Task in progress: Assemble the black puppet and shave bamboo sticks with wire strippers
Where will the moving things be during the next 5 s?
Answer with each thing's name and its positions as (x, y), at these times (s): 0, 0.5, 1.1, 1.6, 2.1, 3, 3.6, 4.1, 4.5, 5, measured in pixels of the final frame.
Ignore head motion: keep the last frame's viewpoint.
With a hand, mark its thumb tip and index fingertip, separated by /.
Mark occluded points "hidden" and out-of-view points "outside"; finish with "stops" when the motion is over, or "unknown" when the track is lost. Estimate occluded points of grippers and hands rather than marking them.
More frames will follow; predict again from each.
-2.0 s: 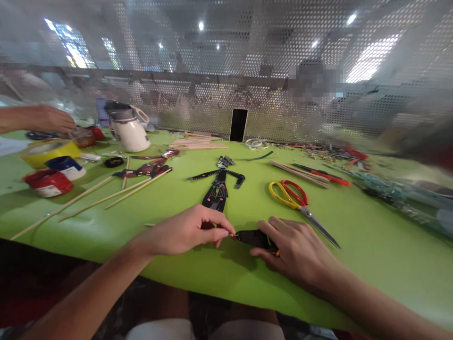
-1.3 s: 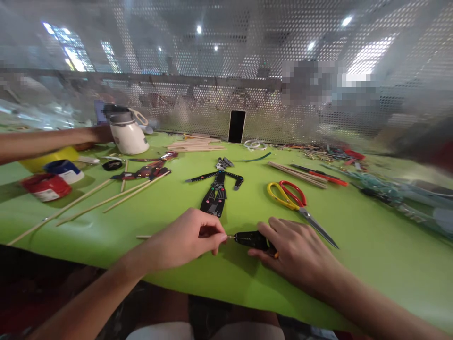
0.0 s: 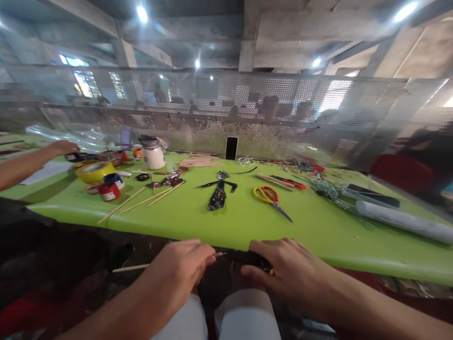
black and orange wire strippers: (258, 262) (257, 265) (257, 261) (253, 260) (257, 265) (260, 254) (258, 257) (256, 259) (268, 190) (257, 194)
thin bamboo stick: (170, 262) (177, 273) (168, 260) (177, 268) (177, 264) (206, 241) (220, 256) (213, 237) (225, 203) (232, 180)
left hand: (210, 257)/(210, 275) (210, 270)/(216, 276) (207, 260)/(209, 266) (212, 266)/(216, 274) (213, 265)/(213, 276) (229, 243)/(230, 239) (232, 272)/(232, 267) (235, 253)/(226, 252) (253, 194)/(241, 198) (243, 180)/(237, 186)
right hand: (244, 269)/(254, 260) (245, 280)/(256, 258) (242, 265)/(254, 275) (245, 273)/(256, 253) (247, 273)/(255, 268) (256, 244)/(270, 274) unknown

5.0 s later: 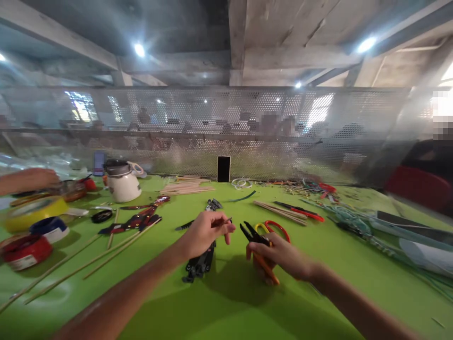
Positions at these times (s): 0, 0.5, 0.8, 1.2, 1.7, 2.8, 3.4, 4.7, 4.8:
black and orange wire strippers: (261, 247) (259, 252) (261, 255) (262, 261) (263, 263) (263, 263) (263, 266) (259, 257) (259, 257)
thin bamboo stick: (221, 225) (221, 229) (223, 232) (221, 240) (222, 243) (220, 236) (218, 241) (221, 238) (221, 237)
left hand: (237, 226)/(229, 234) (235, 236)/(229, 238) (235, 235)/(227, 243) (236, 246)/(227, 253) (237, 252)/(229, 256) (232, 243)/(232, 248) (231, 243)/(231, 250) (231, 241)/(233, 240) (231, 240)/(232, 240)
right hand: (249, 243)/(251, 260) (244, 258)/(259, 272) (244, 265)/(259, 275) (247, 270)/(256, 277) (248, 270)/(262, 279) (243, 273)/(260, 283) (244, 273)/(262, 280) (242, 267)/(260, 274) (242, 269)/(259, 275)

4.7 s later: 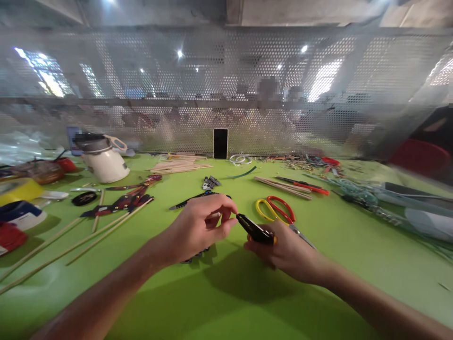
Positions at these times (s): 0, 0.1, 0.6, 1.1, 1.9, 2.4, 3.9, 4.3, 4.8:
black and orange wire strippers: (263, 235) (263, 235) (259, 236) (262, 236) (264, 242) (266, 244) outside outside outside
thin bamboo stick: (219, 217) (220, 217) (218, 219) (216, 214) (219, 220) (219, 220) outside outside outside
left hand: (232, 221)/(234, 219) (232, 219)/(233, 219) (229, 216)/(232, 219) (232, 215)/(230, 219) (235, 220)/(235, 224) (236, 222)/(236, 226) outside outside outside
right hand: (245, 247)/(265, 252) (244, 249)/(263, 253) (245, 251)/(262, 253) (245, 251)/(265, 259) (242, 252)/(265, 256) (243, 251)/(264, 259) outside/(279, 312) outside/(280, 318) outside/(275, 324)

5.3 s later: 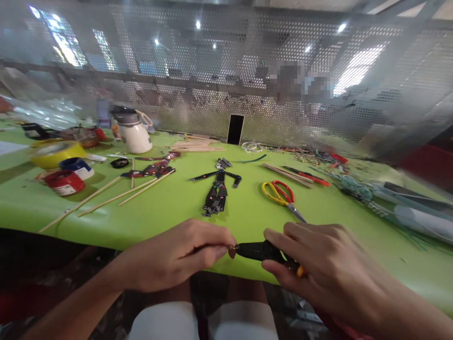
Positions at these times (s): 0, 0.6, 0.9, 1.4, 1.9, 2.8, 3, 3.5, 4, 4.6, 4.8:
black and orange wire strippers: (273, 253) (270, 247) (270, 247) (270, 250) (267, 257) (261, 265) (264, 264) (261, 263) (262, 267) (263, 273) (274, 253)
thin bamboo stick: (216, 246) (180, 239) (180, 242) (171, 249) (173, 244) (165, 244) (167, 246) (168, 253) (157, 251) (162, 257) (159, 256)
left hand: (228, 248)/(235, 263) (227, 248)/(232, 251) (230, 247)/(232, 251) (224, 246)/(214, 265) (211, 259)/(216, 266) (216, 264)/(213, 265) (215, 265)/(211, 266) (216, 260)/(205, 276) (208, 268)/(207, 268) (211, 256)/(201, 274) (208, 249)/(205, 260)
right hand: (266, 262)/(267, 244) (265, 257)/(272, 238) (264, 255)/(274, 235) (267, 257)/(277, 240) (259, 258)/(276, 258) (254, 265)/(283, 285) (253, 266)/(270, 271) (254, 271)/(267, 253) unknown

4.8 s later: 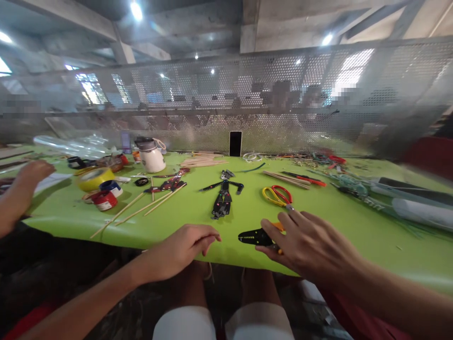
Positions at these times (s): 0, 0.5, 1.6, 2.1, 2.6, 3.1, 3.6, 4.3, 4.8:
black and orange wire strippers: (266, 238) (259, 242) (262, 258) (276, 259) (276, 265) (278, 265) (276, 262) (275, 260) (274, 252)
thin bamboo stick: (181, 244) (208, 238) (217, 243) (220, 260) (221, 267) (220, 267) (218, 265) (219, 262) (187, 256)
left hand: (216, 237)/(215, 249) (231, 246)/(233, 236) (237, 248)/(240, 250) (225, 261)/(239, 271) (230, 268)/(241, 281) (232, 266)/(238, 285) (228, 262)/(240, 282) (231, 262)/(236, 274) (230, 254)/(226, 268)
right hand: (262, 245)/(268, 226) (255, 245)/(265, 250) (257, 257)/(284, 274) (269, 272)/(269, 245) (270, 278)/(269, 250) (271, 277)/(270, 250) (268, 276)/(266, 247) (269, 273)/(270, 246) (270, 266)/(273, 239)

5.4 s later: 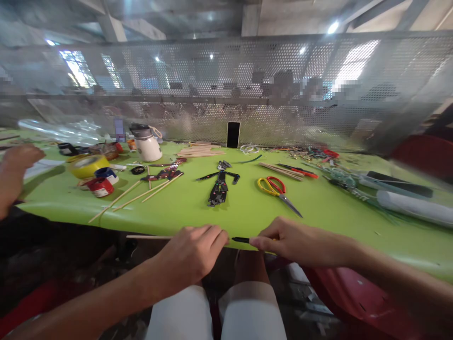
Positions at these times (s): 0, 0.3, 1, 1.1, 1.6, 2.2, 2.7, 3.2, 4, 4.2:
black and orange wire strippers: (256, 242) (259, 245) (256, 248) (255, 249) (259, 250) (256, 258) (260, 252) (255, 253) (257, 248) (257, 249)
thin bamboo stick: (178, 237) (186, 239) (177, 245) (174, 245) (181, 254) (171, 251) (179, 258) (171, 246) (177, 250) (170, 248)
left hand: (219, 243)/(222, 246) (225, 248)/(223, 251) (216, 250)/(221, 250) (215, 251)/(220, 249) (222, 255)/(212, 275) (218, 254)/(217, 256) (224, 255)/(219, 273) (221, 249)/(212, 254) (221, 252)/(219, 263) (212, 252)/(216, 258)
right hand: (251, 242)/(277, 262) (253, 251)/(259, 235) (249, 246)/(270, 268) (248, 245)/(267, 271) (254, 262)/(257, 235) (248, 253)/(272, 284) (255, 266)/(258, 239) (246, 249)/(269, 274) (251, 259)/(255, 240) (249, 253)/(263, 255)

